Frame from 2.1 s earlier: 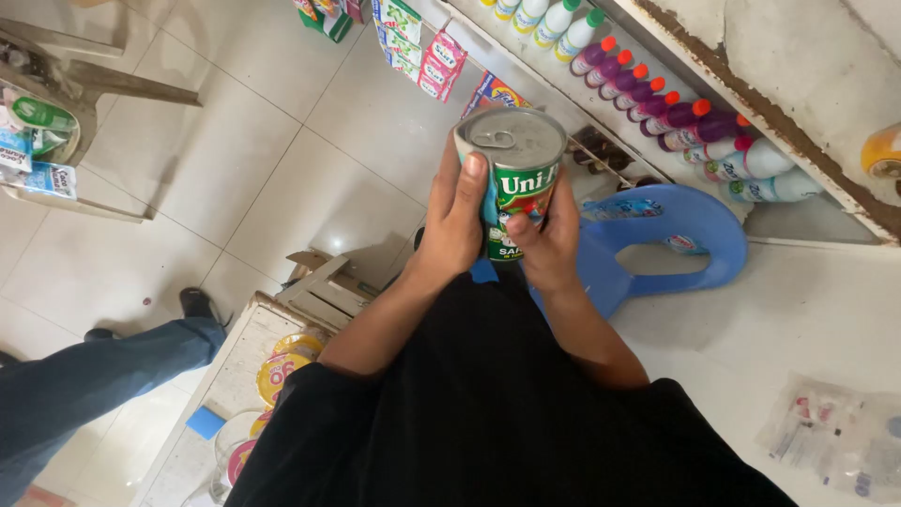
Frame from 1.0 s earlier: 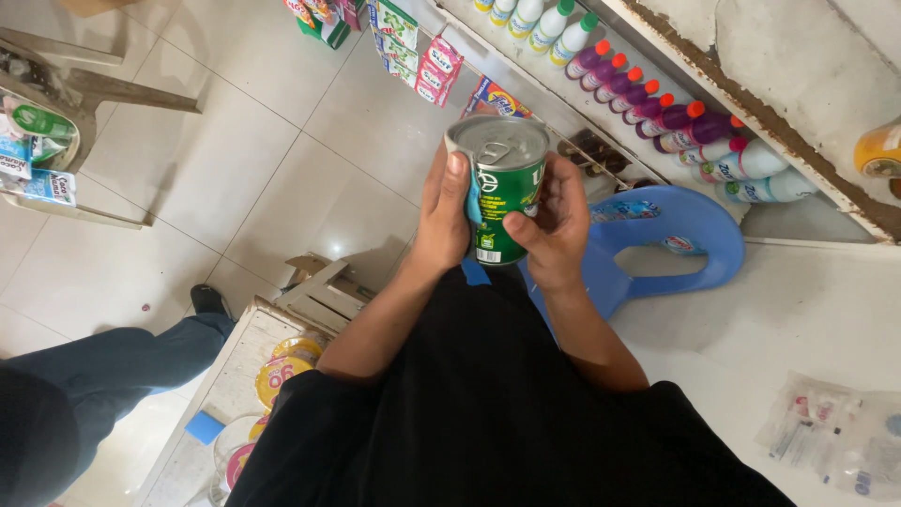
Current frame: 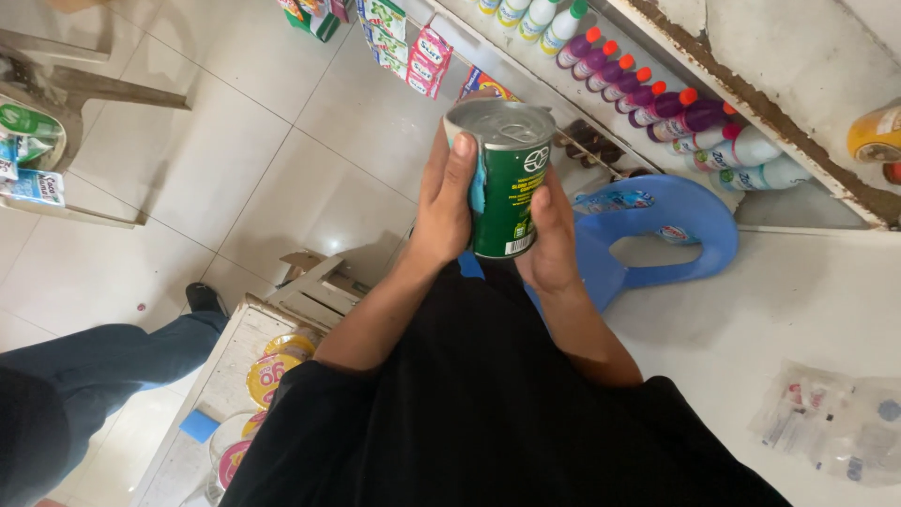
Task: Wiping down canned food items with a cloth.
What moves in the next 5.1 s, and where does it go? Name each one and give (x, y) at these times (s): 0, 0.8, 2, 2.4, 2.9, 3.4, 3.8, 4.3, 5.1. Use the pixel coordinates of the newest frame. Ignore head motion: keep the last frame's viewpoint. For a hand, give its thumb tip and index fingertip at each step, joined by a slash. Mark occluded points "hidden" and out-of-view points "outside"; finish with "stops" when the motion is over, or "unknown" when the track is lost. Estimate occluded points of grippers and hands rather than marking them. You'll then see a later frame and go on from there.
green Uni-Pak sardine can: (508, 180) (515, 182) (510, 186) (511, 186) (511, 188) (508, 179) (507, 170) (541, 168) (588, 143)
teal, grey and blue cloth: (477, 183) (486, 184) (482, 189) (481, 192) (483, 195) (479, 186) (480, 182) (512, 176) (557, 156)
left hand: (476, 135)/(475, 87) (474, 144)/(492, 101) (474, 156)/(484, 97) (479, 152)/(491, 97) (484, 157)/(484, 103) (483, 158)/(484, 104) (482, 162)/(467, 99) (525, 159)/(506, 101) (592, 154)/(543, 83)
right hand: (542, 195)/(525, 143) (550, 185)/(525, 144) (539, 210)/(538, 150) (563, 189)/(536, 144) (525, 214)/(538, 159) (482, 228)/(519, 156) (494, 213)/(524, 144) (565, 200)/(554, 130) (614, 168)/(604, 105)

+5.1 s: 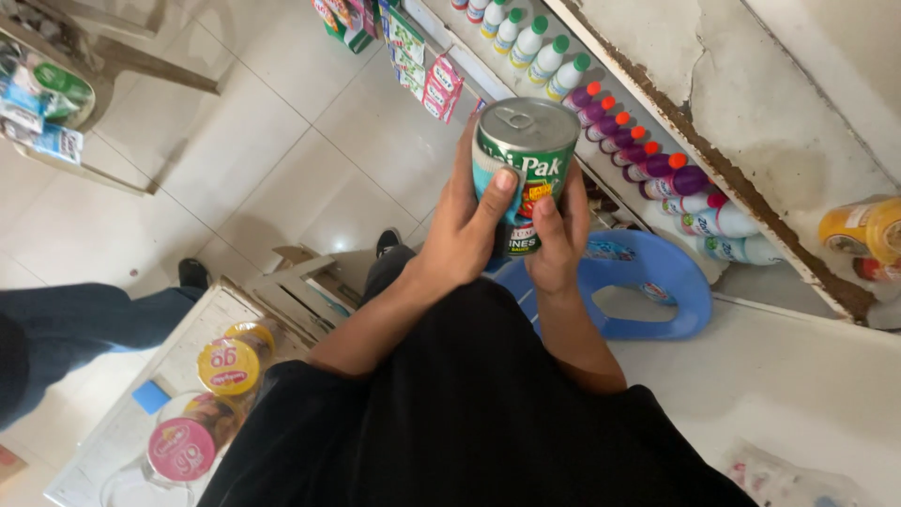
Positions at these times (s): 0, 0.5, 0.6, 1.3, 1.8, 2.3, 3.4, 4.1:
green Uni-Pak sardine can: (524, 172) (433, 150) (404, 147) (379, 141) (450, 157) (471, 164) (449, 173) (459, 166)
teal, grey and blue cloth: (489, 177) (391, 148) (356, 141) (330, 143) (409, 173) (431, 173) (404, 165) (415, 178)
left hand: (514, 180)/(489, 110) (401, 140)/(409, 84) (361, 128)/(382, 77) (316, 122)/(350, 82) (406, 163)/(423, 117) (428, 150)/(444, 97) (403, 147)/(418, 93) (420, 160)/(438, 115)
right hand: (546, 200)/(551, 142) (443, 185)/(458, 134) (412, 185)/(441, 126) (392, 171)/(422, 109) (463, 189)/(485, 133) (481, 197)/(502, 141) (460, 203)/(473, 154) (483, 200)/(489, 146)

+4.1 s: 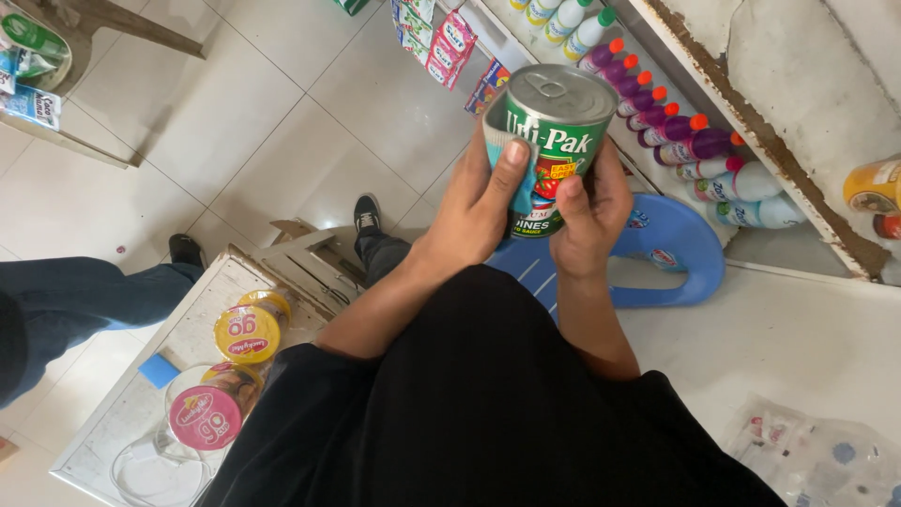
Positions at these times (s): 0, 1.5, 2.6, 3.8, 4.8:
green Uni-Pak sardine can: (550, 148) (558, 154) (556, 155) (597, 161) (580, 180)
teal, grey and blue cloth: (510, 162) (519, 164) (519, 167) (553, 168) (546, 174)
left hand: (526, 144)/(530, 93) (531, 153)/(531, 95) (526, 152)/(530, 95) (564, 157)/(571, 105) (552, 152)/(567, 92)
right hand: (573, 183)/(572, 124) (572, 185)/(585, 128) (568, 188)/(584, 127) (635, 185)/(624, 132) (594, 211)/(606, 140)

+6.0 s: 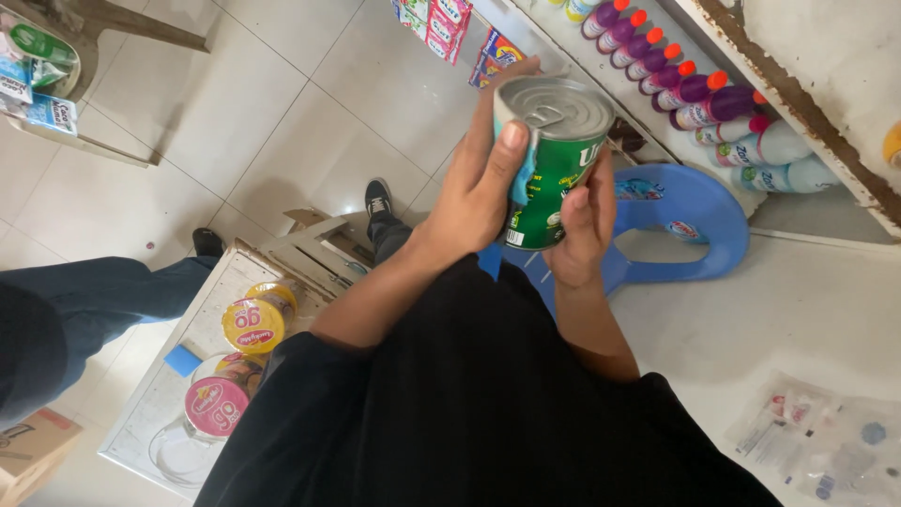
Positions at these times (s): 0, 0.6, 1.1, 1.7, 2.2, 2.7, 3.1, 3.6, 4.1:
green Uni-Pak sardine can: (550, 161) (557, 159) (550, 153) (550, 144) (545, 143) (562, 136) (569, 146) (572, 160) (593, 175)
teal, grey and blue cloth: (520, 166) (515, 167) (508, 163) (509, 149) (504, 153) (522, 147) (533, 143) (539, 144) (558, 172)
left hand: (515, 130)/(532, 63) (521, 133)/(540, 78) (508, 118)/(528, 71) (502, 123)/(528, 83) (498, 124)/(527, 86) (520, 122)/(545, 86) (533, 100)/(564, 74) (540, 100)/(568, 54) (559, 137)/(586, 94)
right hand: (576, 192)/(574, 125) (537, 212)/(589, 125) (522, 197)/(578, 117) (536, 177)/(570, 115) (537, 181)/(564, 124) (562, 172)/(593, 101) (591, 176)/(595, 106) (608, 180)/(600, 121) (578, 209)/(637, 143)

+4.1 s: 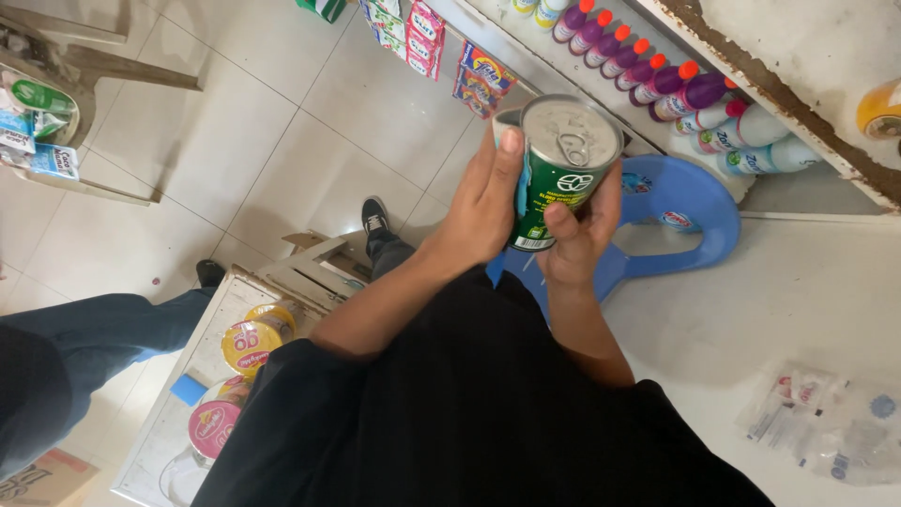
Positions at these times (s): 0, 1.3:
green Uni-Pak sardine can: (559, 172) (578, 143)
teal, grey and blue cloth: (521, 172) (524, 194)
right hand: (550, 206)/(601, 137) (559, 188)/(645, 133)

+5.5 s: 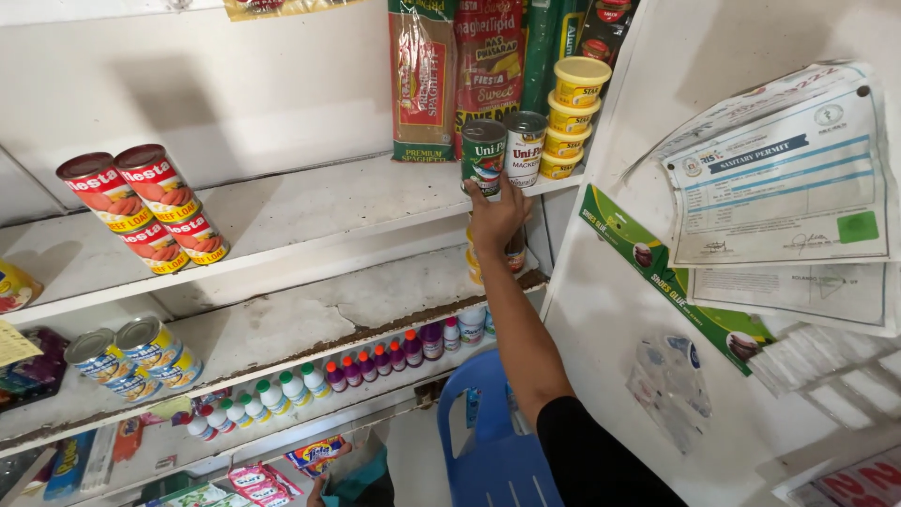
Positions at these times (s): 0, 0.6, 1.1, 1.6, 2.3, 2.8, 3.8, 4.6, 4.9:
green Uni-Pak sardine can: (483, 156) (483, 174) (499, 228) (499, 228) hidden hidden hidden hidden hidden
teal, grey and blue cloth: hidden hidden (385, 503) outside outside outside outside outside outside
right hand: (461, 181)/(499, 172) (467, 202)/(500, 190) (431, 351)/(431, 328) outside outside outside outside outside outside

